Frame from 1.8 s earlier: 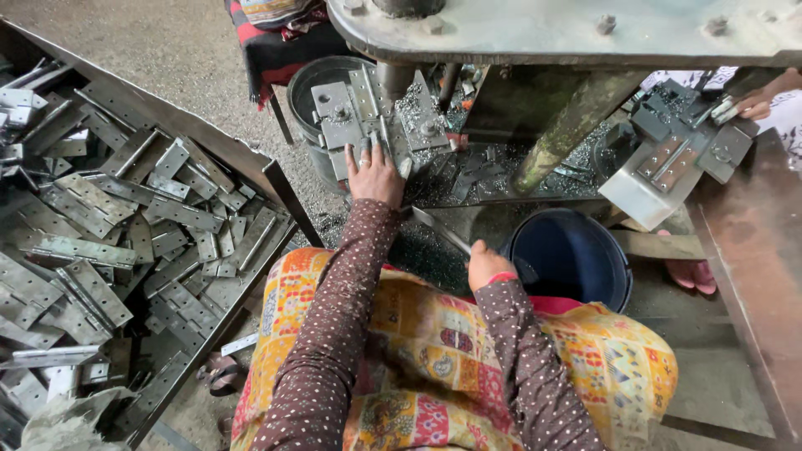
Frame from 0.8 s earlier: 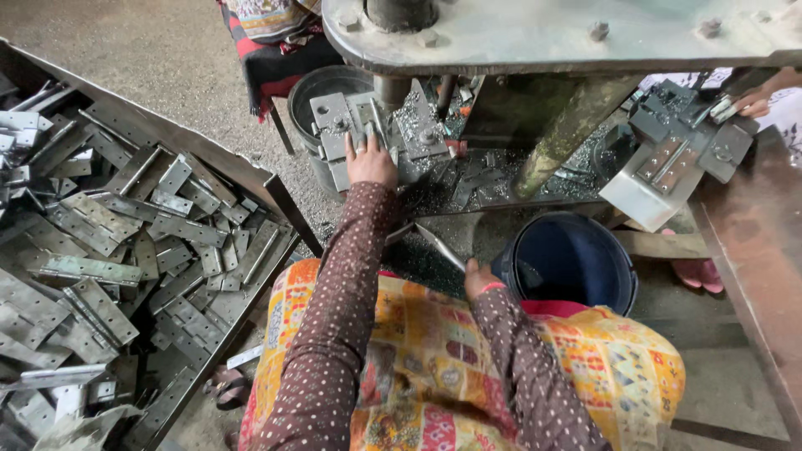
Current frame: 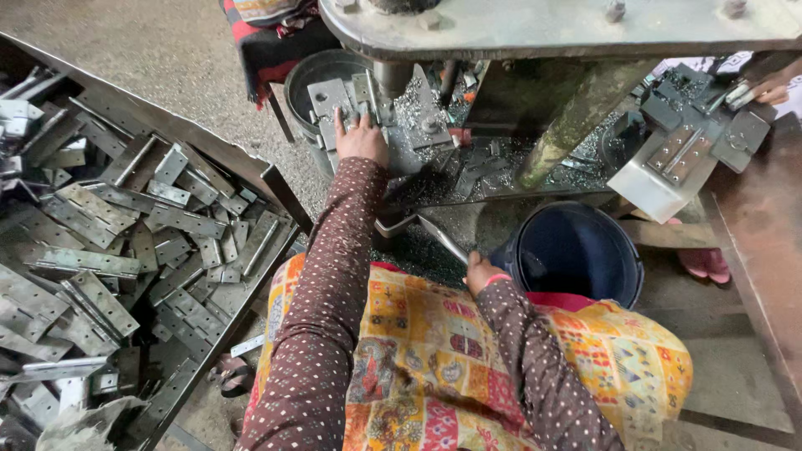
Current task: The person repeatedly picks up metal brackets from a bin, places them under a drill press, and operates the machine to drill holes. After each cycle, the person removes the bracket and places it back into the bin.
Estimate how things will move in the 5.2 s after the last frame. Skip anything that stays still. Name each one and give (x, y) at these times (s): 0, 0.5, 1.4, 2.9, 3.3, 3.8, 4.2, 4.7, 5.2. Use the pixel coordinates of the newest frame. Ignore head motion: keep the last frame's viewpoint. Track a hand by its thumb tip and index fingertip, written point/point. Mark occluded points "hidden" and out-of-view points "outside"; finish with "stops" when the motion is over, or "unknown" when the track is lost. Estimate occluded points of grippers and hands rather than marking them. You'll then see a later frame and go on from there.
metal drill press lever: (442, 238) (455, 226) (451, 229) (439, 241) (446, 228) (445, 223) (439, 236) (436, 249) (441, 230)
steel hinge bracket: (371, 98) (404, 170) (357, 142) (383, 139) (375, 128) (376, 127) (377, 123) (372, 121) (369, 100)
left hand: (378, 140)/(378, 134) (407, 196)/(403, 181) (365, 155)/(348, 139) (394, 172)/(382, 151) (384, 153)/(377, 134) (382, 165)/(378, 152) (383, 163)/(380, 149) (382, 151)/(380, 147) (374, 141)/(374, 136)
right hand: (469, 263)/(477, 263) (472, 251)/(480, 234) (468, 252)/(478, 234) (469, 283)/(478, 271) (472, 255)/(482, 247) (463, 259)/(479, 245) (464, 276)/(475, 262) (460, 283)/(471, 263) (462, 264)/(476, 250)

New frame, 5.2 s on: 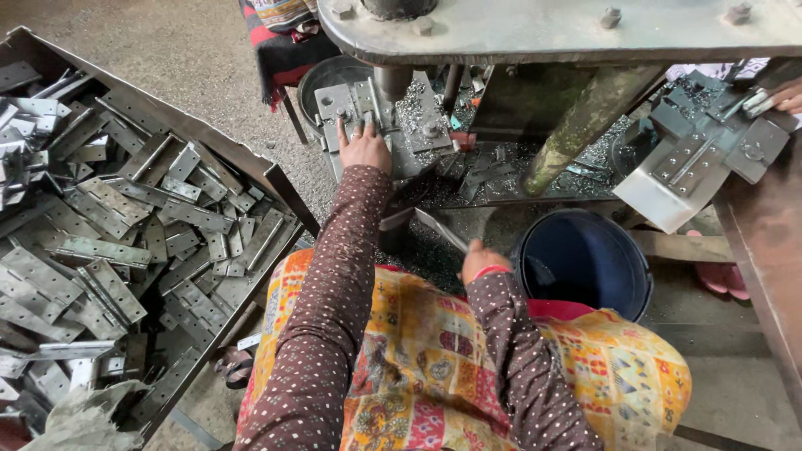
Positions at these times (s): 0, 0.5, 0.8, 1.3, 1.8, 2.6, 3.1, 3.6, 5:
metal drill press lever: (442, 231) (459, 227) (454, 228) (449, 225) (449, 225) (447, 230) (449, 230) (445, 241) (443, 236)
steel hinge bracket: hidden hidden hidden (228, 246) (217, 246) (393, 161) (389, 145) (390, 140) (381, 131)
left hand: (377, 143)/(377, 138) (332, 171)/(327, 155) (236, 241)/(211, 233) (241, 239)/(211, 232) (216, 248)/(202, 243) (377, 187)/(365, 170) (402, 172)/(391, 156) (405, 172)/(389, 155) (384, 162)/(383, 145)
right hand: (462, 265)/(477, 251) (471, 251)/(484, 236) (468, 247)/(481, 235) (465, 245)/(478, 235) (466, 247)/(479, 236) (460, 250)/(472, 237) (461, 254)/(471, 237) (474, 262)/(482, 267) (462, 272)/(479, 255)

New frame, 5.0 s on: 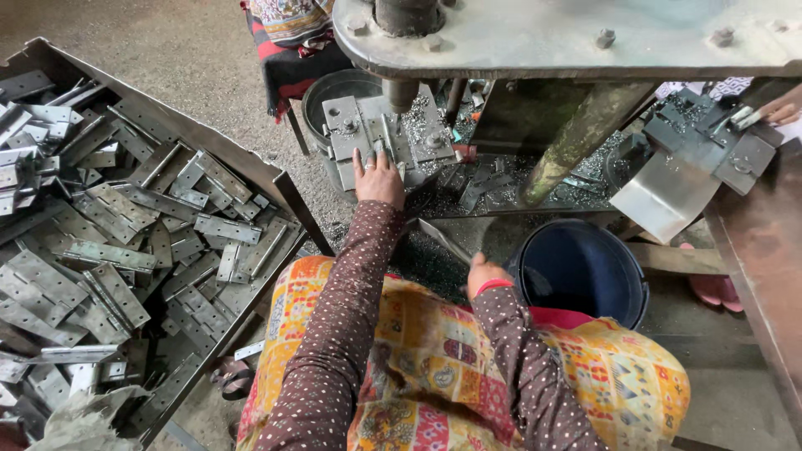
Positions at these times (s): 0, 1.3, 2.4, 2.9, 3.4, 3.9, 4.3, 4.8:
steel hinge bracket: (386, 138) (379, 111) (372, 152) (393, 153) (393, 150) (382, 136) (384, 130) (382, 119)
left hand: (389, 168)/(387, 151) (380, 145)/(382, 146) (359, 165)/(355, 141) (401, 177)/(394, 158) (396, 178)/(391, 159) (386, 173)/(380, 157) (391, 162)/(388, 151) (392, 165)/(389, 151)
right hand: (465, 278)/(482, 261) (468, 270)/(479, 250) (466, 253)/(473, 236) (470, 259)/(479, 247) (473, 266)/(484, 265) (466, 289)/(475, 280) (468, 263)/(484, 258) (470, 269)/(487, 253)

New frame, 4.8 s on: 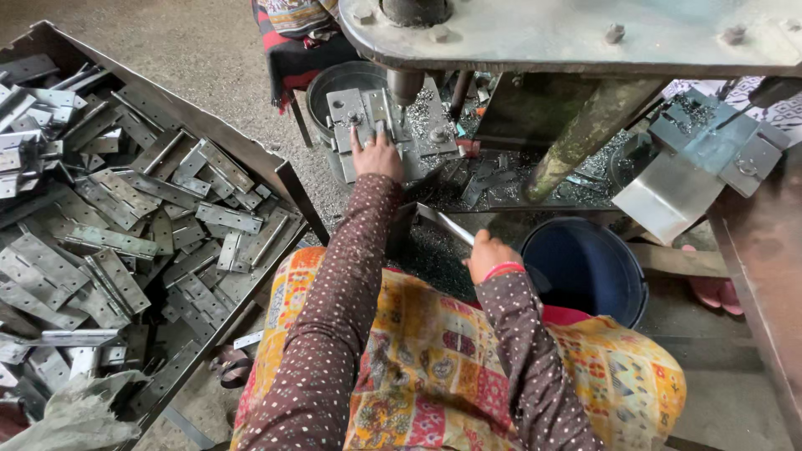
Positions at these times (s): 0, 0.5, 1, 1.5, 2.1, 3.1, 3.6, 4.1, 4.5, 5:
metal drill press lever: (452, 227) (451, 242) (447, 229) (453, 232) (447, 231) (450, 232) (446, 239) (443, 250) (444, 227) (442, 236)
steel hinge bracket: hidden hidden hidden (228, 239) (302, 156) (393, 148) (390, 141) (385, 140) (384, 134) (382, 124)
left hand: (394, 159)/(390, 145) (395, 150)/(392, 146) (237, 249)/(212, 237) (242, 252)/(214, 237) (296, 177)/(296, 155) (399, 171)/(393, 146) (397, 170)/(391, 152) (392, 167)/(386, 150) (391, 164)/(388, 156) (385, 156)/(388, 144)
right hand: (469, 265)/(486, 250) (466, 286)/(483, 268) (467, 252)/(480, 243) (468, 251)/(482, 244) (464, 255)/(478, 244) (465, 255)/(477, 244) (473, 271)/(482, 263) (464, 280)/(477, 270) (457, 263)/(477, 246) (459, 276)/(476, 256)

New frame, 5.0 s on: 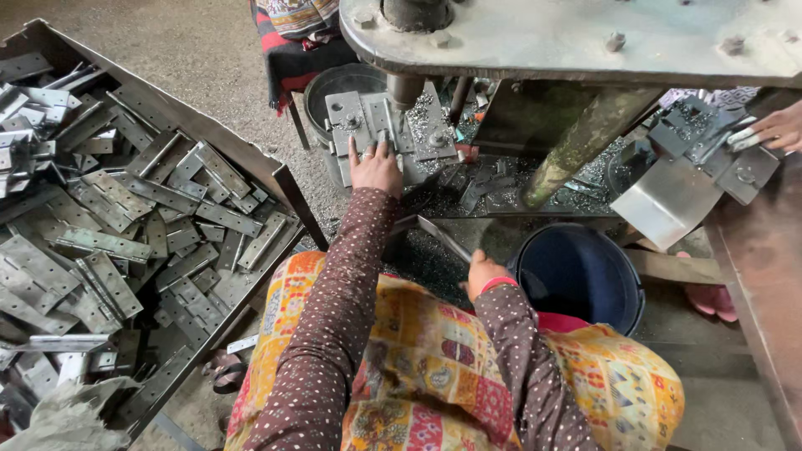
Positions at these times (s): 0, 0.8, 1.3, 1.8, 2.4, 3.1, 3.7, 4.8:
steel hinge bracket: (388, 127) (388, 119) (383, 124) (384, 162) (398, 147) (387, 143) (389, 131) (389, 108)
left hand: (391, 159)/(394, 147) (395, 165)/(397, 166) (399, 164)/(397, 162) (359, 175)/(350, 149) (413, 180)/(401, 154) (395, 177)/(390, 162) (395, 167)/(394, 155) (403, 158)/(401, 156)
right hand: (464, 281)/(481, 260) (468, 259)/(483, 243) (465, 255)/(478, 240) (467, 254)/(479, 241) (470, 254)/(481, 239) (470, 272)/(484, 262) (468, 266)/(483, 253) (473, 284)/(488, 271)

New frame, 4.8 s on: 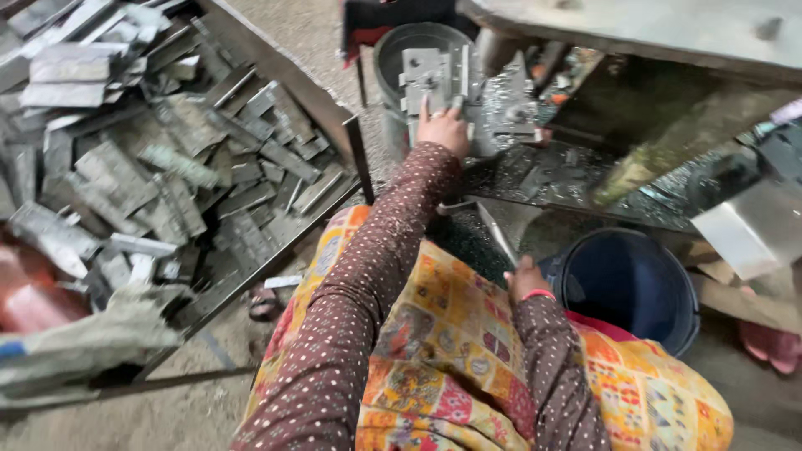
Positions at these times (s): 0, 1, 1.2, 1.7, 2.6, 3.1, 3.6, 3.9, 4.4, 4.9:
metal drill press lever: (496, 233) (502, 221) (504, 223) (496, 225) (494, 223) (489, 214) (483, 229) (488, 221) (490, 214) (481, 231)
steel hinge bracket: hidden (275, 191) (261, 192) (406, 118) (458, 122) (454, 121) (454, 120) (449, 105) (452, 104) (449, 93)
left hand: (465, 130)/(462, 128) (276, 206)/(262, 199) (243, 208)/(237, 192) (387, 140)/(378, 105) (463, 157)/(454, 132) (452, 149)/(447, 138) (450, 150)/(448, 131) (449, 133)/(449, 119) (447, 145)/(447, 142) (445, 134)/(447, 125)
right hand: (505, 274)/(523, 264) (514, 247)/(531, 241) (515, 248)/(531, 241) (506, 252)/(521, 242) (513, 256)/(521, 248) (508, 251)/(519, 246) (497, 272)/(516, 258) (510, 242)/(525, 258) (497, 256)/(521, 245) (485, 282)/(512, 262)

